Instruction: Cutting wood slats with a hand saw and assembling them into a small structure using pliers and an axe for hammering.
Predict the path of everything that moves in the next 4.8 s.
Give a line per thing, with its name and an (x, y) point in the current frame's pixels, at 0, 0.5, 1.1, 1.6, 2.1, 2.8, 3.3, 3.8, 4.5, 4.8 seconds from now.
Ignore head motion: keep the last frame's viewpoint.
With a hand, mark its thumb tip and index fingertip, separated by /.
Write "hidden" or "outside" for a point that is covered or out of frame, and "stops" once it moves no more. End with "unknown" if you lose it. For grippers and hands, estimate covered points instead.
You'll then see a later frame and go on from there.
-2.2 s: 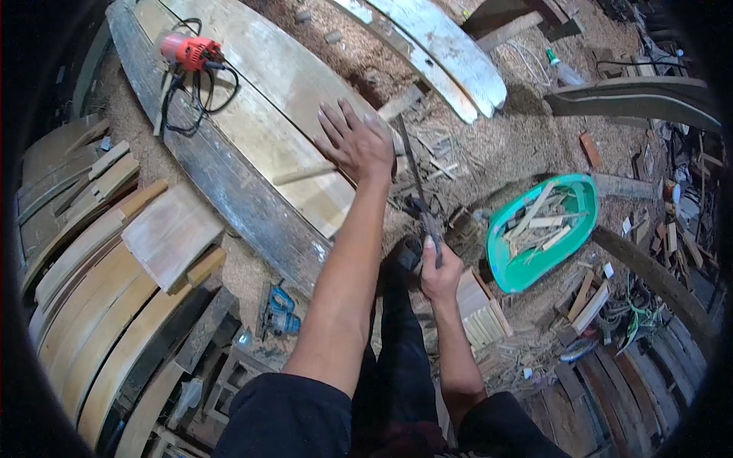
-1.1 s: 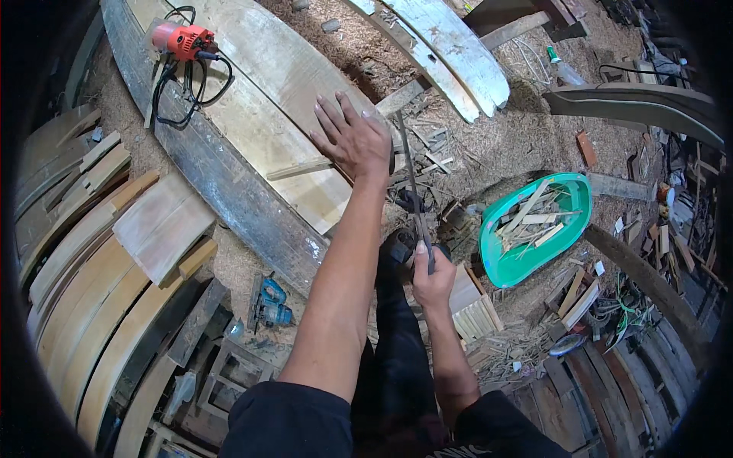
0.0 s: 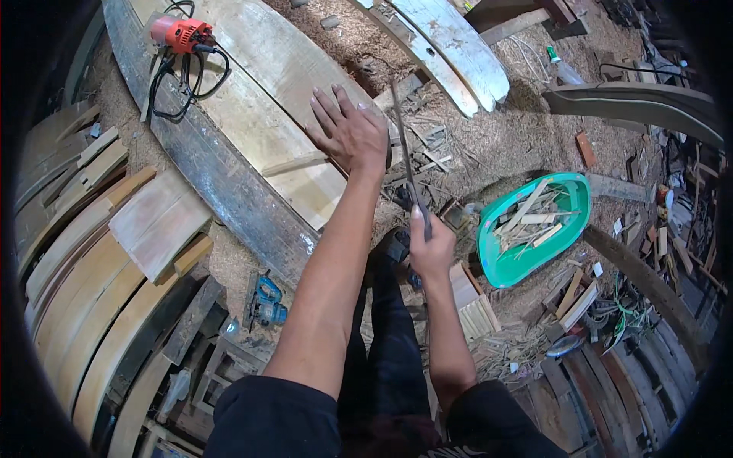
hand saw with black handle: (409, 172) (410, 182) (390, 199) (411, 193) (403, 190) (400, 186) (405, 196) (410, 174) (410, 207) (408, 205)
left hand: (362, 107)/(334, 86) (359, 105)/(332, 84) (358, 105)/(332, 85) (351, 98)/(327, 85) (355, 100)/(330, 86) (364, 104)/(343, 87) (366, 104)/(345, 85) (367, 102)/(348, 82) (365, 103)/(345, 83) (362, 99)/(341, 79)
right hand: (416, 222)/(414, 233) (416, 223)/(414, 233) (409, 234)/(411, 246) (421, 230)/(422, 247) (405, 227)/(404, 247) (406, 224)/(404, 239) (405, 235)/(403, 245) (411, 220)/(410, 228) (417, 240)/(412, 251) (416, 238)/(413, 246)

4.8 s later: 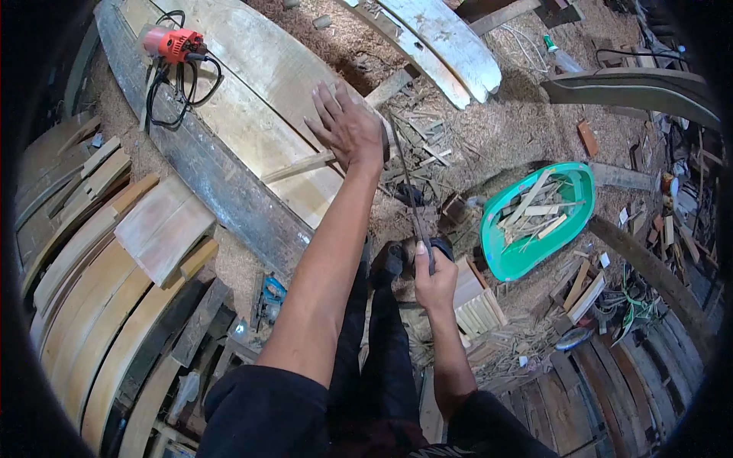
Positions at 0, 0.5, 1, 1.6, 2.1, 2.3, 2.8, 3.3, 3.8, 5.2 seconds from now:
hand saw with black handle: (410, 200) (407, 195) (408, 172) (415, 194) (407, 171) (415, 169) (415, 157) (439, 192) (519, 281) (425, 337)
thin pale wooden slat: (325, 158) (324, 156) (327, 156) (325, 160) (329, 157) (329, 154) (333, 155) (323, 156) (399, 215) (414, 330)
left hand: (361, 95)/(339, 76) (363, 97)/(343, 77) (363, 100)/(342, 80) (362, 100)/(340, 80) (364, 97)/(344, 78) (363, 97)/(341, 77) (367, 101)/(344, 82) (358, 103)/(345, 86) (400, 218)/(408, 205) (425, 330)/(425, 326)
right hand: (419, 233)/(417, 241) (415, 233)/(412, 244) (415, 220)/(413, 231) (430, 230)/(428, 242) (421, 213)/(417, 235) (424, 213)/(418, 233) (418, 204)/(416, 218) (431, 220)/(429, 235) (465, 264)/(460, 264) (414, 311)/(408, 311)

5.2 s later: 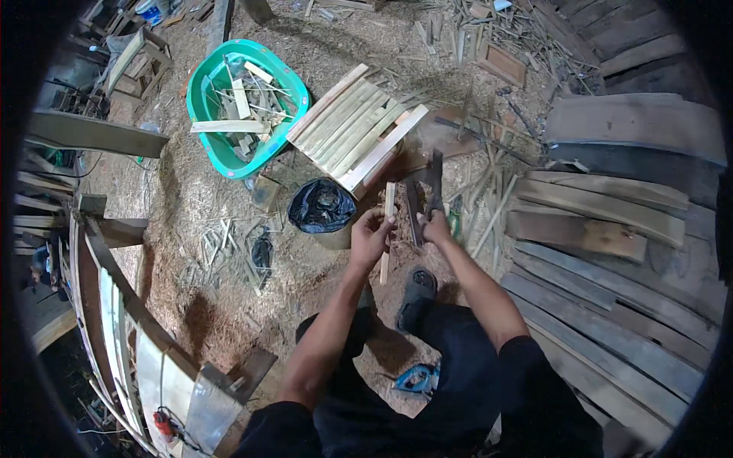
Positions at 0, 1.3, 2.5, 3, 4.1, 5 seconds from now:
hand saw with black handle: (435, 189) (433, 169) stops
thin pale wooden slat: (387, 232) (386, 106) (375, 119) (374, 119) (369, 125) (363, 124)
left hand: (381, 216)/(379, 213) (325, 153)/(319, 171) (340, 154)/(341, 157) (340, 160)/(342, 164) (336, 167)/(338, 169) (322, 162)/(326, 162)
right hand: (406, 212)/(414, 217) (445, 65)/(450, 60) (415, 83)/(416, 82) (409, 91)/(411, 89) (404, 100)/(414, 98) (405, 103)/(412, 103)

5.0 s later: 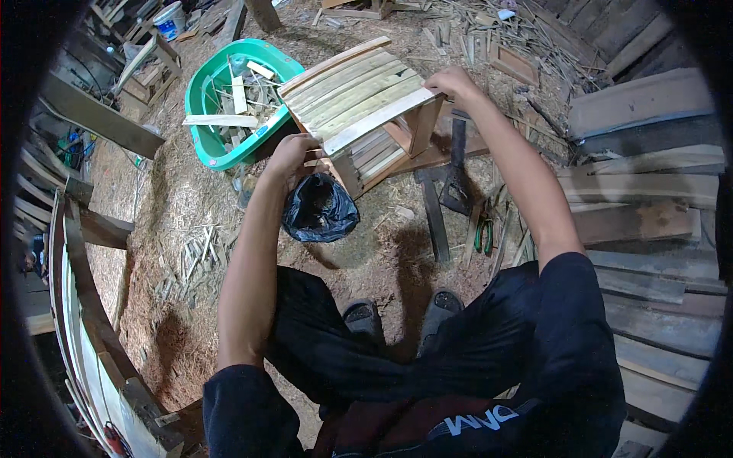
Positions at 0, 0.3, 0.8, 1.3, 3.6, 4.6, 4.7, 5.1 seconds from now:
thin pale wooden slat: (369, 112) (365, 113) (375, 102) (363, 102) (364, 93) stops
left hand: (315, 139)/(321, 140) (314, 135)/(322, 138) (322, 126)/(325, 131) (304, 116)/(309, 116) (318, 219)/(314, 201) (320, 208)/(311, 198) (317, 209)/(312, 202) (313, 206)/(311, 206)
right hand: (417, 81)/(424, 84) (423, 78)/(433, 69) (440, 74)/(441, 77) (432, 97)/(431, 103) (331, 193)/(323, 192) (339, 183)/(328, 182) (338, 185)/(327, 185) (318, 185)/(316, 183)

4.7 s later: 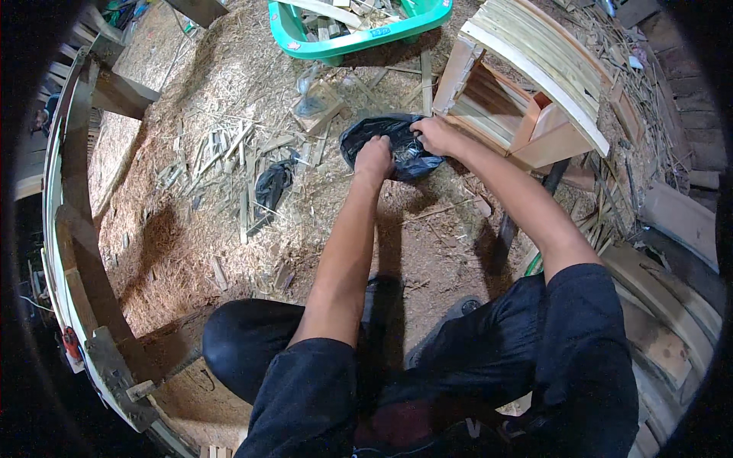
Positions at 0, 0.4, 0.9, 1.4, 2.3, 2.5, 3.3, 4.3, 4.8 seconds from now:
right hand: (427, 136)/(415, 129) (410, 128)/(408, 123) (404, 147)/(399, 145) (407, 151)/(403, 142) (406, 140)/(409, 137) (400, 147)/(397, 142) (403, 139)/(405, 137) (407, 145)/(403, 141) (405, 143)/(407, 143)

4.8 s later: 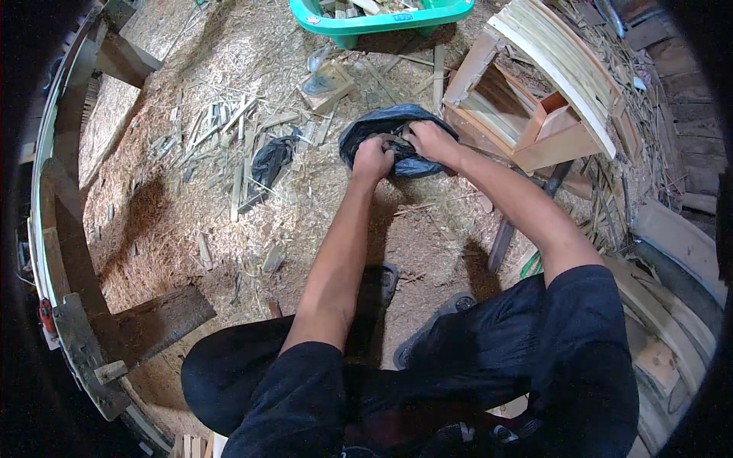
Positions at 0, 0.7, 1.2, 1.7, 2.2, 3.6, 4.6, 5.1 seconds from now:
green-handled pliers: (533, 264) (533, 264) (533, 264) (533, 264) (533, 256) (639, 170) (645, 153) (636, 185)
small metal nails: hidden (402, 134) (413, 122) (519, 161) (521, 237) (580, 114) stops
left hand: (388, 148)/(393, 135) (401, 135)/(397, 128) (412, 120)/(411, 120) (525, 164)/(524, 154) (533, 244)/(533, 240) (587, 116)/(586, 112) (582, 121)/(581, 115) (584, 121)/(580, 115)
right hand: (408, 133)/(410, 133) (410, 127)/(411, 119) (423, 116)/(420, 109) (530, 159)/(528, 158) (531, 254)/(544, 255) (606, 160)/(607, 162) (611, 154)/(619, 150) (613, 179)/(611, 179)

